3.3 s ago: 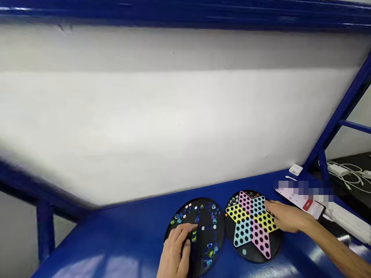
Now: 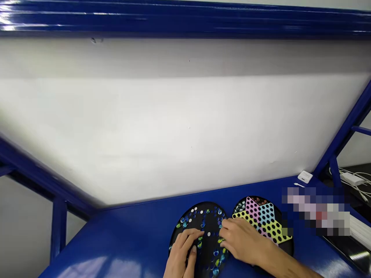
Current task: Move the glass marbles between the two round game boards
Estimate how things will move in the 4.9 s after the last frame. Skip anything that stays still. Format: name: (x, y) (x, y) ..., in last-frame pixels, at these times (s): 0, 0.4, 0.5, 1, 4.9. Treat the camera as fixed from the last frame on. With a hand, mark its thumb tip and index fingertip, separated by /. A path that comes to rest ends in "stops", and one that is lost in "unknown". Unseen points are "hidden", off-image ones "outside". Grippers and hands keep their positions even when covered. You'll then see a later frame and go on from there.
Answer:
small orange die: (233, 221) (233, 221) (234, 221) hidden (229, 229)
right hand: (223, 244)/(226, 244) (238, 221)/(235, 223) (240, 219)/(238, 225) (238, 221)/(236, 226) (243, 206)/(239, 203)

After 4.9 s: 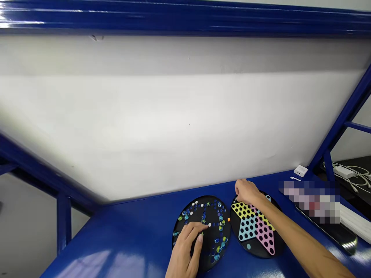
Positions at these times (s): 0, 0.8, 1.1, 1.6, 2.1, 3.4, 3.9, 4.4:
white glass marbles: (237, 196) (241, 195) (239, 197) (223, 208) (224, 213) (224, 213) hidden hidden
white glass marbles: hidden hidden hidden hidden (239, 197) (237, 199) (218, 210) (219, 212)
right hand: (241, 199)/(237, 196) (242, 195)/(240, 194) (242, 198)/(240, 198) (227, 209)/(225, 210) (238, 200)/(239, 199) (246, 201)/(239, 199) (224, 215)/(221, 213) (259, 192)/(260, 193)

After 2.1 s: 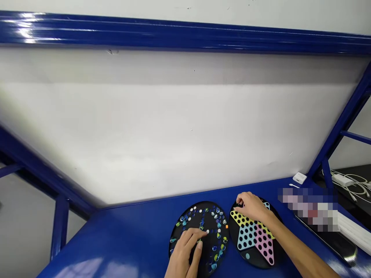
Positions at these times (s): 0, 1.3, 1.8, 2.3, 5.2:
white glass marbles: (238, 204) (237, 206) (217, 217) stops
right hand: (237, 206)/(238, 205) (246, 208)/(238, 205) (223, 222)/(219, 220) (258, 199)/(259, 199) (256, 205)/(261, 208)

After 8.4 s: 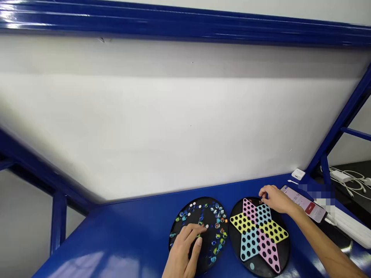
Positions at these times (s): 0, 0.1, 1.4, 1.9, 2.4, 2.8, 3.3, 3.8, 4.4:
round black board with colored star: (259, 235) (259, 235) (259, 235) (259, 235) (252, 232) (243, 225) stops
round black tray board: (199, 235) (199, 235) (199, 235) (199, 235) (193, 229) (190, 225) stops
red glass marbles: (261, 198) (262, 201) (221, 220) (226, 216) (226, 216) (226, 216) (226, 216) (226, 216) (222, 213)
right hand: (263, 198)/(259, 197) (263, 201)/(260, 202) (218, 225)/(217, 228) (261, 209)/(258, 207) (260, 240)/(259, 212) (250, 230)/(251, 205) (256, 229)/(255, 205) (272, 210)/(267, 202) (270, 211)/(266, 204)

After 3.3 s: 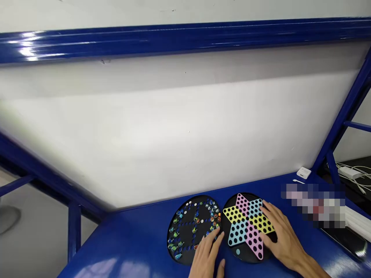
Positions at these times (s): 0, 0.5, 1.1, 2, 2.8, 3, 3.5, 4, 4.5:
red glass marbles: (218, 219) (218, 219) (221, 217) hidden (226, 220) (226, 221) (226, 228) stops
left hand: (217, 257)/(224, 232) (213, 220)/(219, 213) (216, 222)/(222, 215) unknown
right hand: (262, 231)/(259, 207) (277, 212)/(272, 203) (275, 212)/(271, 206) (272, 213)/(269, 210) stops

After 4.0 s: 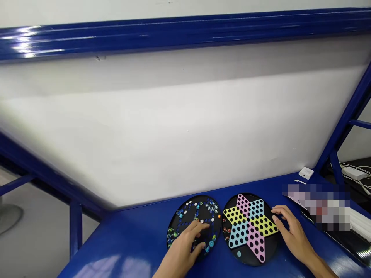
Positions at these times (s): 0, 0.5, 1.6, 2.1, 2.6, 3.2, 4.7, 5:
single red glass marble: hidden (195, 248) (195, 248) (197, 243) (227, 231) hidden hidden hidden
left hand: (200, 242)/(209, 227) (184, 228)/(189, 220) (171, 232)/(177, 224) (197, 243)/(199, 245) (226, 229)/(231, 228) (234, 237)/(240, 225) (211, 211)/(215, 202) (213, 211)/(214, 210)

